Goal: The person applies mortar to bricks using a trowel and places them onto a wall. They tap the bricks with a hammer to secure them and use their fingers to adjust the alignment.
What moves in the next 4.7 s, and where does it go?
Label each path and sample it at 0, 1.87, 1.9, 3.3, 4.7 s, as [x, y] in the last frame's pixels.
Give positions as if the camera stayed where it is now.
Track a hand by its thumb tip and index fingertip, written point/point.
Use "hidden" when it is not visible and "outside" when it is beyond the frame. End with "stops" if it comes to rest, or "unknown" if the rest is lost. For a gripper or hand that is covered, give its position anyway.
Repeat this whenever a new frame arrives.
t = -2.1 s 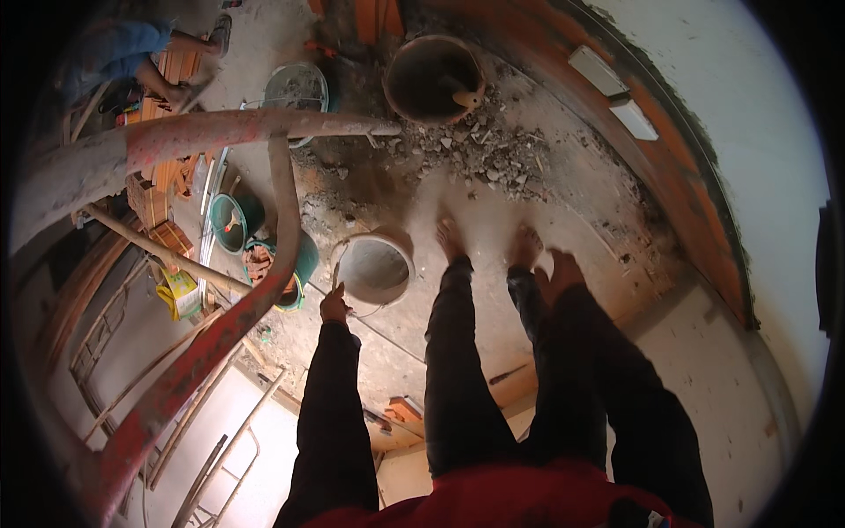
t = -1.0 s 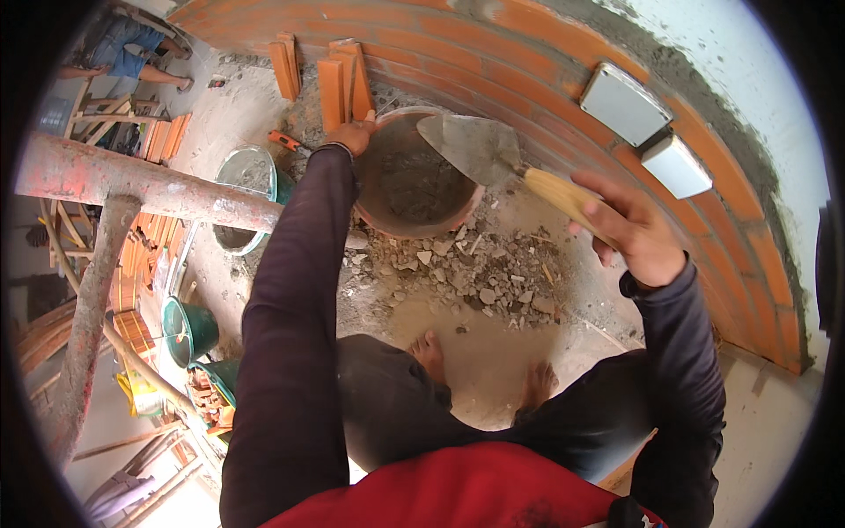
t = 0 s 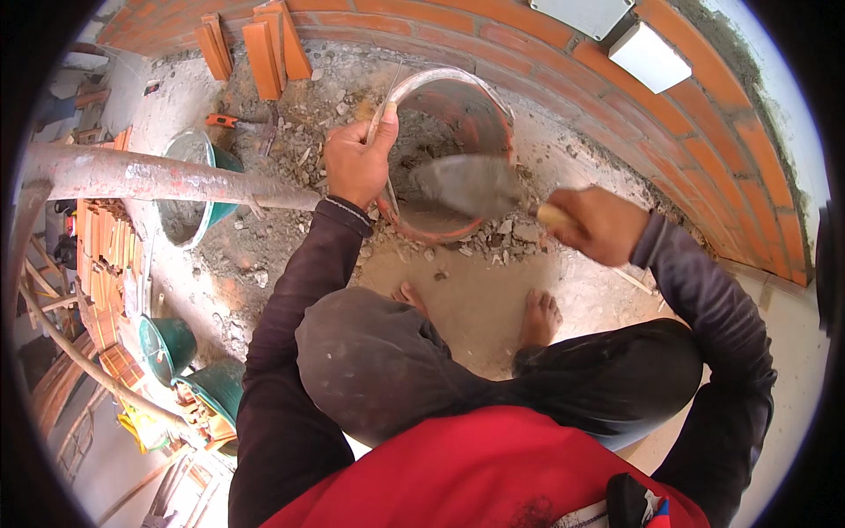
orange mortar bucket: [442, 154] [415, 132] [421, 129] [419, 142] [384, 140]
trowel with wooden handle: [499, 195] [450, 149] [449, 128] [418, 159] [423, 167]
left hand: [389, 117]/[379, 147] [332, 132]/[350, 128] [333, 129]/[351, 124] [339, 127]/[358, 119] [373, 128]/[380, 135]
right hand: [557, 232]/[554, 215] [488, 190]/[484, 183] [486, 182]/[482, 174] [469, 204]/[469, 197] [449, 181]/[460, 184]

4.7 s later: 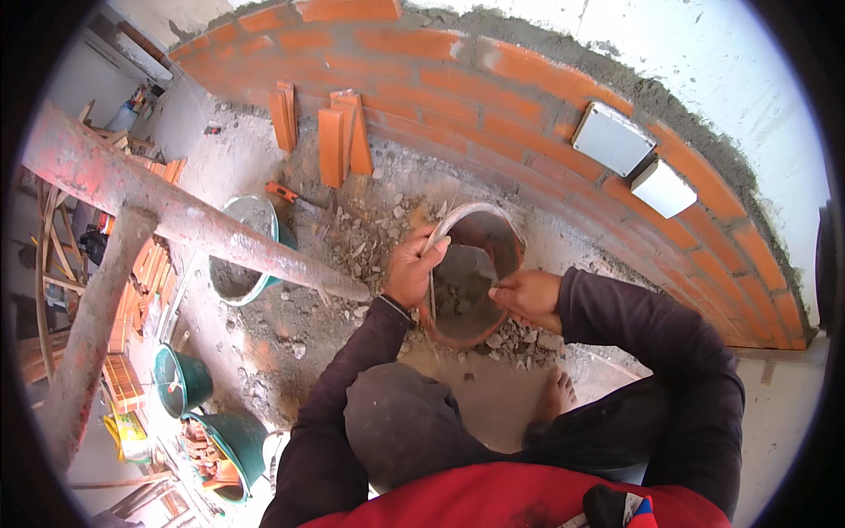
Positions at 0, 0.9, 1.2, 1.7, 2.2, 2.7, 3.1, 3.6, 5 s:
trowel with wooden handle: [475, 280] [472, 304] [483, 277] [492, 287] [505, 281] [511, 255] [471, 309] [495, 259] [493, 284]
left hand: [442, 242]/[445, 248] [440, 251]/[441, 259] [433, 247]/[437, 254] [453, 250]/[452, 257] [453, 261]/[451, 267] [455, 258]/[452, 266] [440, 246]/[441, 256] [444, 248]/[441, 261] [438, 244]/[443, 249]
right hand: [497, 296]/[504, 297] [495, 318]/[506, 321] [516, 300]/[521, 288] [516, 296]/[533, 302] [526, 285]/[537, 294] [538, 267]/[553, 265] [496, 319]/[506, 321] [523, 287]/[534, 283] [521, 311]/[527, 303]

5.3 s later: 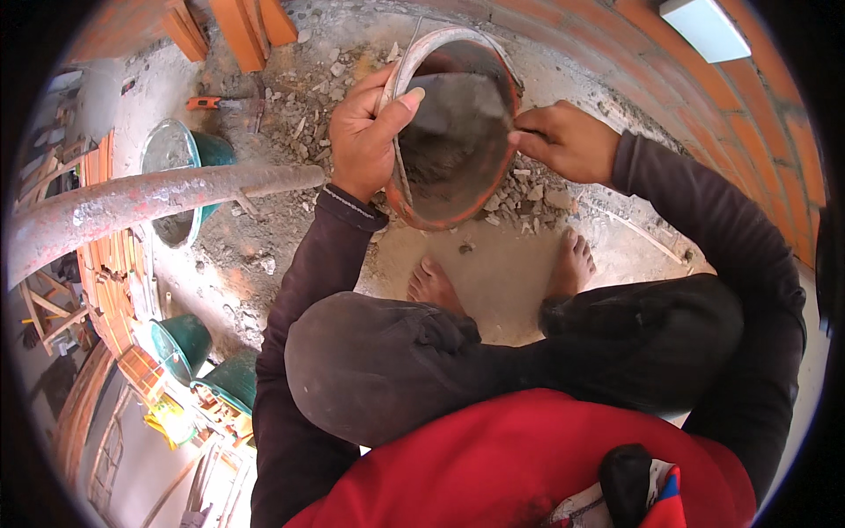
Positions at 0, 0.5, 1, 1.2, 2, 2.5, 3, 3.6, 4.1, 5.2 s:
orange mortar bucket: [449, 128] [440, 125] [444, 125] [453, 128] [385, 118] [398, 112] [403, 112] [416, 106] [436, 104] [419, 110]
trowel with wooden handle: [473, 116] [516, 113] [514, 128] [499, 145] [483, 84] outside hidden outside outside [531, 84]
left hand: [414, 98]/[412, 112] [395, 94]/[395, 111] [396, 97]/[404, 96] [409, 98]/[406, 113] [294, 129]/[312, 109] [315, 117]/[330, 103] [321, 110]/[340, 105] [336, 91]/[349, 90] [378, 82]/[377, 77] [354, 107]/[354, 97]
right hand: [515, 150]/[530, 152] [589, 140]/[582, 119] [579, 106]/[564, 99] [564, 127]/[550, 121] [551, 137]/[543, 123] outside outside outside outside [596, 61]/[587, 53]

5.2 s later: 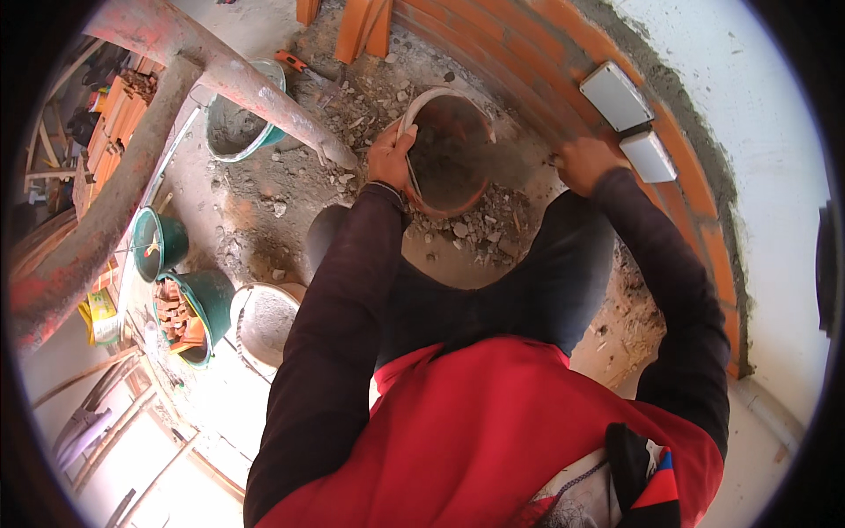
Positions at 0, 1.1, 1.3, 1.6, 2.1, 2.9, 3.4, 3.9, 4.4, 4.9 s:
orange mortar bucket: [446, 152] [438, 148] [436, 145] [433, 141] [433, 139] [428, 138] [435, 137] stops
trowel with wooden handle: [519, 164] [471, 192] [484, 169] [535, 97] [581, 58] [593, 98] [577, 75] [585, 79] [619, 44] [623, 43]
left hand: [412, 132]/[412, 125] [387, 122]/[397, 115] [383, 122]/[394, 114] [378, 121]/[387, 114] [379, 116]/[390, 108] [376, 115]/[383, 108] [384, 110]/[392, 104] [383, 110]/[390, 105] [387, 106]/[392, 99] [390, 106]/[392, 100]
right hand: [565, 164]/[563, 157] [504, 222]/[511, 220] [510, 208]/[516, 209] [537, 153]/[545, 160] [559, 90]/[562, 105] [580, 131]/[576, 146] [561, 99]/[554, 116] [587, 114]/[576, 136] [628, 31]/[631, 68] [636, 38]/[631, 71]

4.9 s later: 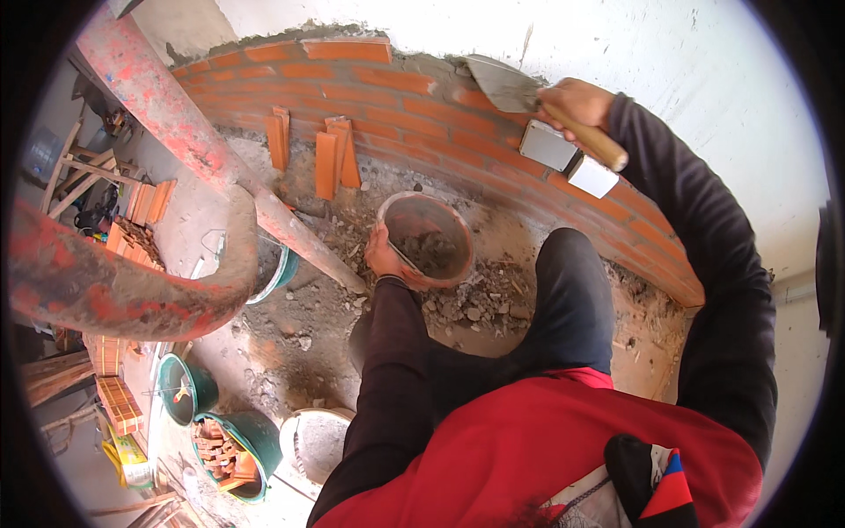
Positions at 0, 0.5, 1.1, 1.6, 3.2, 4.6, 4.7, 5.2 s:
orange mortar bucket: [426, 239] [424, 239] [426, 238] [423, 240] [428, 244] [447, 230] [432, 237] [433, 236]
trowel with wooden handle: [531, 100] [470, 81] [528, 111] [487, 178] [494, 189] [523, 92] [498, 89] [554, 107]
left hand: [379, 226]/[378, 222] [379, 228]/[377, 222] [380, 225]/[382, 220] [375, 229]/[381, 222] [378, 232]/[388, 225] [404, 208]/[402, 205] [388, 216]/[389, 213] [389, 215]/[389, 213]
right hand: [537, 92]/[545, 118] [468, 70]/[477, 87] [533, 98]/[543, 124] [519, 210]/[513, 200] [517, 226]/[514, 224] [519, 100]/[532, 96] [488, 83]/[509, 97] [555, 98]/[567, 120]

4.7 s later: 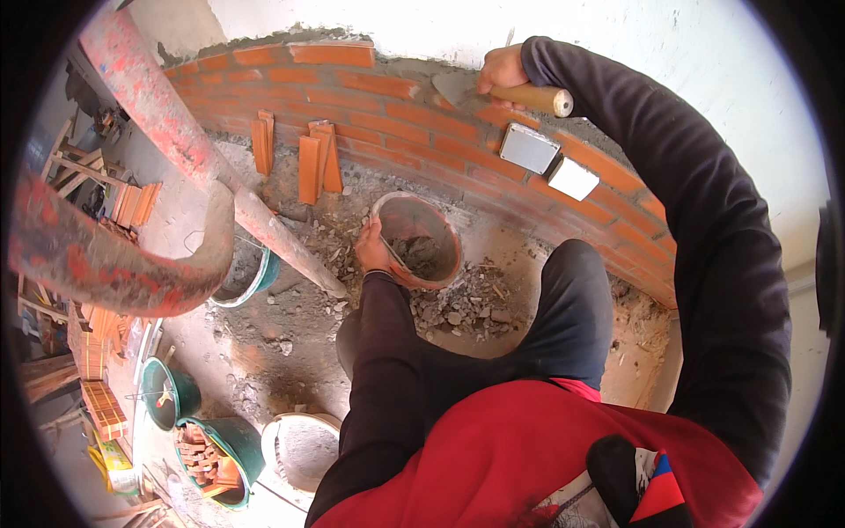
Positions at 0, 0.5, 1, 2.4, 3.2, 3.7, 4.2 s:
trowel with wooden handle: [483, 92] [538, 110] [562, 131] [494, 151] [474, 160] [427, 127] [431, 154]
left hand: [373, 218]/[374, 216] [373, 218]/[374, 217] [374, 220]/[374, 215] [372, 224]/[377, 218] [365, 232]/[374, 227] stops
right hand: [473, 86]/[493, 100] [539, 102]/[551, 123] [569, 128]/[578, 151] [479, 176]/[485, 184] [468, 181]/[467, 196] [422, 146]/[419, 161] [431, 180]/[439, 185]

